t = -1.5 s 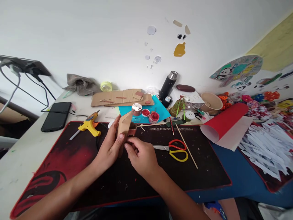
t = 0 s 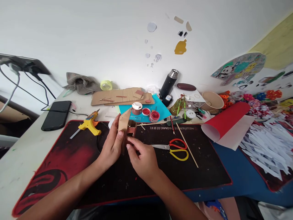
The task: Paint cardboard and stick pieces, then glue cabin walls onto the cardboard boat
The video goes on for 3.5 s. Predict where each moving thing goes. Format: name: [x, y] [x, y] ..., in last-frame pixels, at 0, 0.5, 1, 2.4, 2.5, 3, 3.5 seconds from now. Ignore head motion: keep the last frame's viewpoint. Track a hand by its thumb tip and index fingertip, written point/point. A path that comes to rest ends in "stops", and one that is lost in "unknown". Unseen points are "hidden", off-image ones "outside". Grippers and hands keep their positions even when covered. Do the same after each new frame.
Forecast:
right hand: [129, 145]/[122, 140] [125, 141]/[125, 143] [124, 139]/[123, 146] [127, 141]/[124, 147] [131, 142]/[126, 147] [130, 135]/[134, 126] [131, 133]/[134, 125]

